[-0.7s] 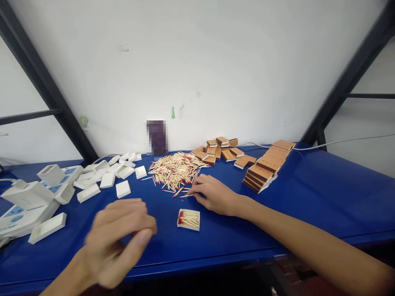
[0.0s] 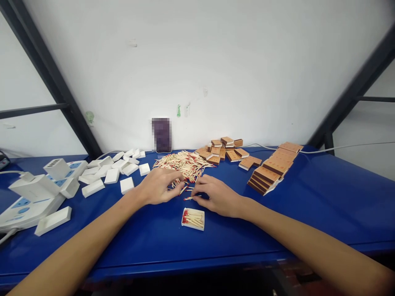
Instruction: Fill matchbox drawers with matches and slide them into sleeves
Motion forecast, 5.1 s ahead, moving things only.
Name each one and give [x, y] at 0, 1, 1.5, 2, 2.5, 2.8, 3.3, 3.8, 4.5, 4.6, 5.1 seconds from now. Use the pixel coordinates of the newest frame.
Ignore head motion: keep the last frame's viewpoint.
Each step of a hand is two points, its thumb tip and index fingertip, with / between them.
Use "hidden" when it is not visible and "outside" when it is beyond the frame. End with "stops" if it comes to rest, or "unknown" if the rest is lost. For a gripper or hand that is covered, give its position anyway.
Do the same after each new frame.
left hand: [182, 184]/[181, 186] [178, 179]/[176, 184] [178, 192]/[176, 196] [180, 196]/[188, 197] [166, 193]/[170, 190] [169, 193]/[172, 190] [171, 193]/[172, 194] [187, 193]/[186, 196] [172, 194]/[178, 194] [172, 194]/[176, 194] [175, 194]/[179, 195]
right hand: [194, 198]/[193, 200] [194, 196]/[187, 192] [195, 197]/[189, 199] [193, 196]/[187, 193] [192, 198]/[188, 198] [192, 200]/[192, 202] [193, 200]/[194, 203] [192, 200]/[191, 202] [193, 199]/[190, 198] stops

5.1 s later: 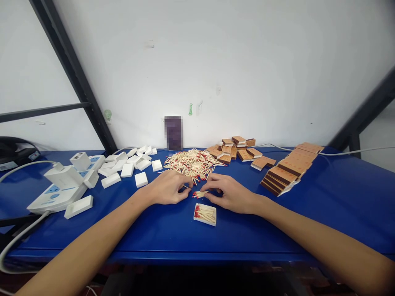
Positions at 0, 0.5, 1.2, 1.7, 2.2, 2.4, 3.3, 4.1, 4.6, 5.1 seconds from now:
left hand: [187, 190]/[190, 191] [188, 194]/[198, 196] [186, 192]/[195, 193] [187, 192]/[195, 194] [188, 194]/[197, 196] [188, 193]/[196, 195] [180, 183]/[185, 186] unknown
right hand: [205, 195]/[200, 194] [205, 196]/[198, 197] [206, 197]/[199, 197] [205, 197]/[198, 198] [205, 198]/[198, 198] [206, 197]/[198, 197] [212, 197]/[198, 201] [213, 181]/[206, 180] [215, 181]/[205, 180] [215, 182]/[211, 183]

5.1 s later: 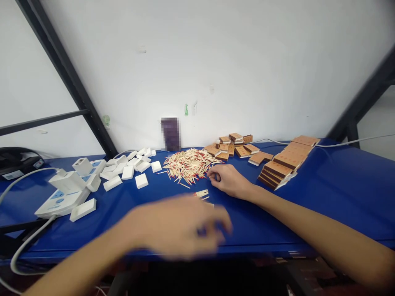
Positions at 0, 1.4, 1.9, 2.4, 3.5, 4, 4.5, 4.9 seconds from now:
white matchbox drawer with matches: [202, 212] [202, 212] [202, 212] [202, 212] [202, 212] [202, 212] [201, 209] [202, 202]
small bunch of red-tipped matches: [202, 194] [202, 194] [200, 192] [200, 189] [203, 194] [203, 207] [203, 206] hidden
left hand: [208, 220]/[215, 221] [188, 188]/[193, 190] [191, 191]/[196, 193] [197, 191]/[196, 192] [197, 197]/[196, 197] [198, 209]/[196, 206] [198, 216]/[193, 203] [201, 216]/[193, 200]
right hand: [213, 180]/[209, 181] [204, 200]/[199, 192] [201, 194]/[198, 194] [202, 191]/[198, 191] [205, 194]/[202, 195] [208, 211]/[202, 209] [209, 221]/[199, 201] [209, 209]/[199, 198]

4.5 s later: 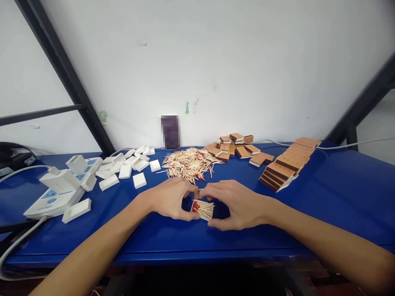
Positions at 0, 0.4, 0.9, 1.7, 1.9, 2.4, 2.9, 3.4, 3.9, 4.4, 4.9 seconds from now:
white matchbox drawer with matches: [202, 210] [203, 203] [201, 201] stops
left hand: [199, 218]/[194, 204] [202, 218]/[193, 201] [190, 197]/[194, 193] [191, 194]/[188, 199] [192, 195]/[189, 198] [193, 199]/[192, 196] [193, 198]/[192, 197] [190, 189]/[195, 190] [195, 188]/[195, 191] [190, 192]/[194, 194] [188, 193]/[190, 194]
right hand: [210, 223]/[200, 202] [210, 210]/[200, 199] [209, 206]/[206, 196] [210, 192]/[215, 197] [210, 192]/[214, 197] [206, 196]/[208, 199] [203, 198]/[207, 197] [209, 187]/[203, 190] [209, 191]/[203, 192] [207, 195]/[202, 195] [206, 210]/[200, 197]

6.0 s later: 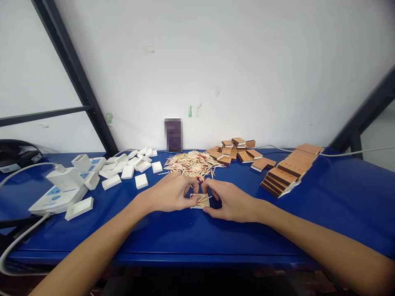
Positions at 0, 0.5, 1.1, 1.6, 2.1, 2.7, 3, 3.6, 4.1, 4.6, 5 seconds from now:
right hand: [206, 209]/[205, 197] [207, 208]/[204, 201] [207, 202]/[200, 202] [208, 199]/[199, 195] [205, 198]/[206, 201] [201, 198]/[207, 199] [205, 204]/[206, 197] [208, 191]/[207, 185] [211, 184]/[201, 181] [210, 179]/[199, 180] [207, 182]/[202, 182]

